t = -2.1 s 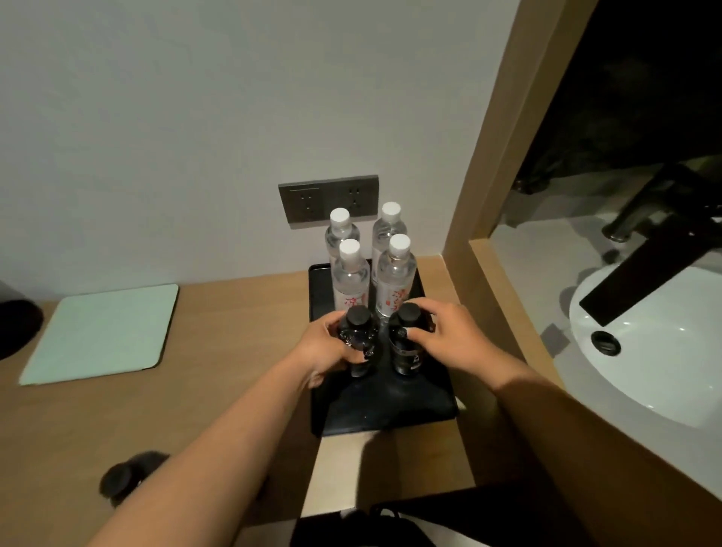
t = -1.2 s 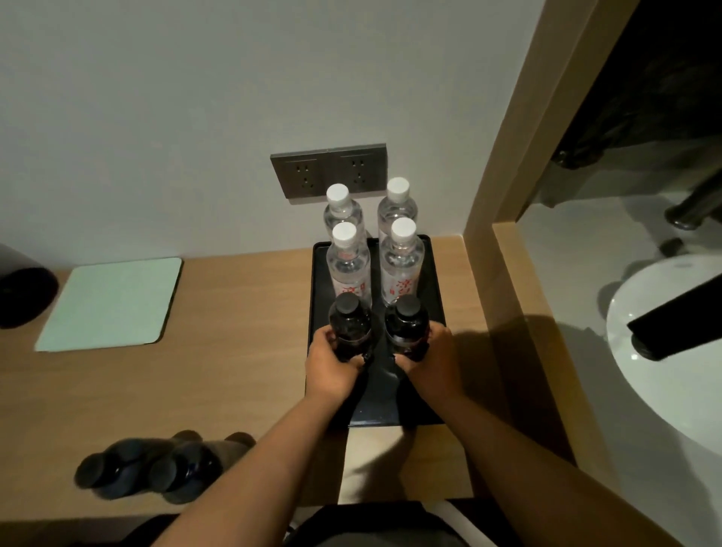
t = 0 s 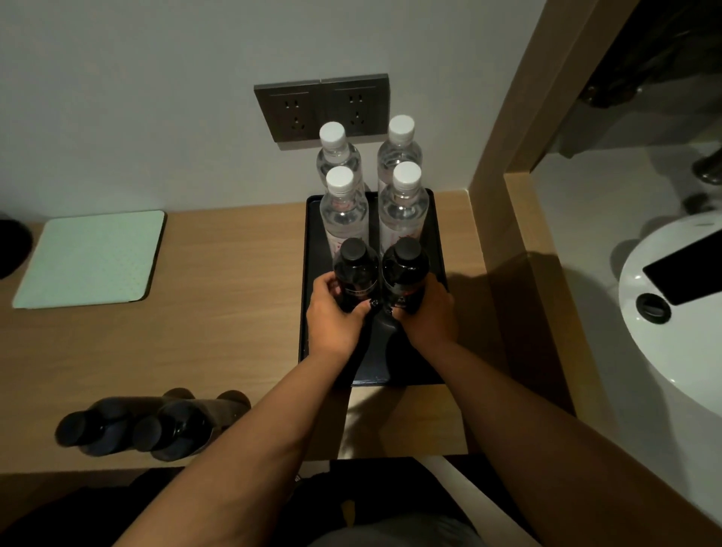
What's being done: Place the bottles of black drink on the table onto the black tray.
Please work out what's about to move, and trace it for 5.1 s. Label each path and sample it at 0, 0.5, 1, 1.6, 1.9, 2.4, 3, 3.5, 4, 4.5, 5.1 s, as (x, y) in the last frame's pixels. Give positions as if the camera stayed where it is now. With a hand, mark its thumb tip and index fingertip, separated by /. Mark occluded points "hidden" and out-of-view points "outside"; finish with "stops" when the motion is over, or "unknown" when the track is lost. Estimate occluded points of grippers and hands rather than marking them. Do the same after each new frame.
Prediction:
black drink bottle: (105, 426) (105, 426) (105, 426) (79, 431) outside outside outside outside (96, 530) (287, 471) (265, 411)
black drink bottle: (184, 429) (184, 429) (184, 429) (184, 429) (181, 431) (177, 436) (173, 442) (142, 422) (257, 427) (396, 376) (386, 324)
left hand: (368, 301)/(340, 275) (264, 297)/(272, 295) (29, 390)/(33, 370) (59, 404)/(78, 387) outside outside outside outside/(34, 442) (94, 469)/(147, 469) (282, 425)/(330, 409) (263, 365)/(276, 365)
right hand: (392, 308)/(411, 279) (376, 334)/(377, 337) (203, 381)/(205, 398) (46, 486)/(31, 505) outside/(20, 422) outside (121, 445)/(145, 397) (94, 372)/(134, 379) (201, 371)/(243, 355) (376, 333)/(396, 321) (360, 305)/(398, 286)

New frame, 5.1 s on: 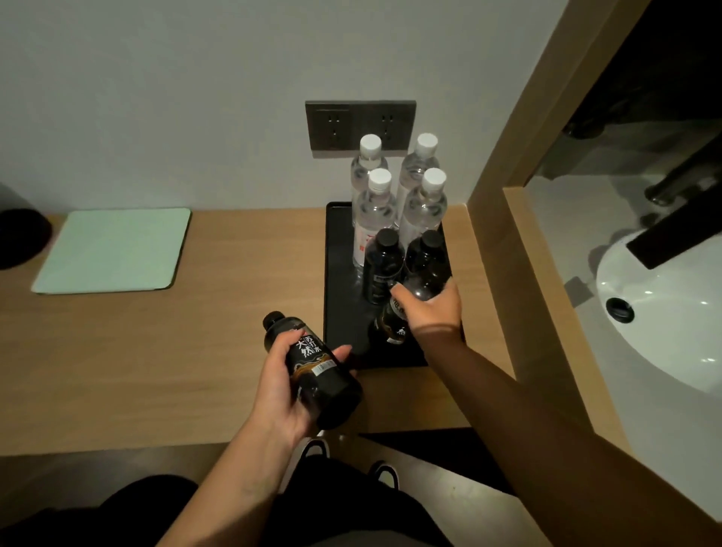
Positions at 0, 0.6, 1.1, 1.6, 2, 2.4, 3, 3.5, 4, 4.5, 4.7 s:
black drink bottle: (312, 370) (296, 353) (310, 312) (291, 283) (294, 250) (292, 244) (308, 253) (306, 262) (302, 263) (298, 273) (301, 274)
black drink bottle: (406, 308) (368, 309) stops
clear water bottle with white cap: (367, 175) (367, 175) (367, 175) (367, 175) (359, 178) (356, 157) stops
clear water bottle with white cap: (417, 170) (417, 170) (417, 170) (417, 170) (417, 170) (417, 170) (406, 158) (397, 126) stops
clear water bottle with white cap: (373, 218) (373, 218) (373, 218) (373, 218) (373, 218) (373, 218) (373, 218) (373, 218) (366, 217) (362, 209) (362, 209)
left hand: (313, 329)/(317, 335) (299, 315)/(314, 322) (342, 301)/(327, 289) (314, 268)/(306, 262) (315, 236)/(308, 232) (314, 230)/(307, 224) (327, 241)/(325, 236) (325, 249)/(323, 245) (321, 248)/(317, 248) (317, 259)/(312, 255) (321, 261)/(317, 257)
right hand: (390, 286)/(419, 273) (357, 306)/(374, 280) (392, 220)/(390, 206) (373, 149)/(377, 118) (366, 154)/(364, 136) (369, 128)/(379, 97) (410, 157)/(421, 140) (408, 131)/(442, 112) (368, 169)/(363, 175) (361, 163)/(359, 157) (360, 164)/(358, 159)

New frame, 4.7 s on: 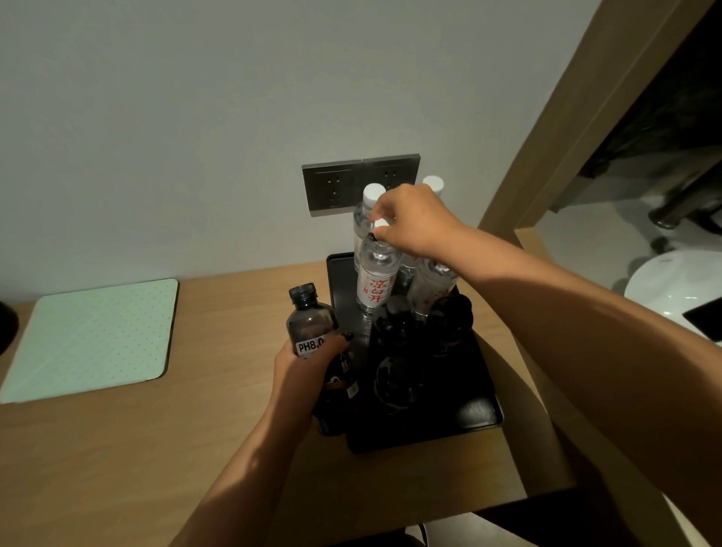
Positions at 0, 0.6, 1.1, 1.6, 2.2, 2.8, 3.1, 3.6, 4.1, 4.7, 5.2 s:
black drink bottle: (323, 359) (328, 293) (347, 267) (348, 270) (331, 279) (336, 279) (326, 287) (316, 313) (309, 325) (327, 335) (393, 342)
clear water bottle with white cap: (378, 271) (378, 271) (386, 265) (387, 265) (392, 267) stops
clear water bottle with white cap: (432, 282) (432, 282) (432, 282) (432, 282) (432, 282) (436, 262) (434, 260) (434, 251) stops
left hand: (344, 341)/(337, 334) (353, 283)/(348, 278) (366, 248)/(368, 246) (362, 249)/(366, 253) (341, 261)/(360, 262) (348, 262)/(368, 257) (337, 268)/(345, 263) (333, 294)/(337, 288) (325, 301)/(330, 295) (345, 313)/(352, 306) (436, 360)/(419, 307)
right hand: (376, 228)/(372, 221) (375, 230)/(372, 213) (375, 229)/(387, 217) (381, 219)/(386, 217) (397, 224)/(393, 188) (443, 242)/(441, 219) (438, 241)/(445, 214) (413, 320)/(390, 298) (397, 311)/(381, 272) (454, 305)/(439, 280) (477, 256)/(473, 205)

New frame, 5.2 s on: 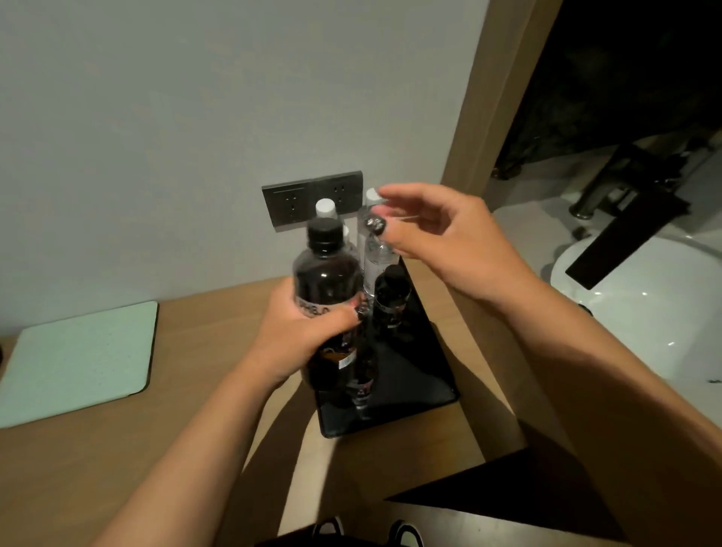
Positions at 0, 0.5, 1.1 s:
black drink bottle: (329, 307) (439, 338) (423, 346)
black drink bottle: (361, 372) (361, 372) (356, 348)
left hand: (359, 313)/(351, 281) (387, 359)/(384, 304) (366, 331)/(360, 305)
right hand: (375, 227)/(373, 193) (459, 284)/(453, 250) (422, 325)/(420, 306)

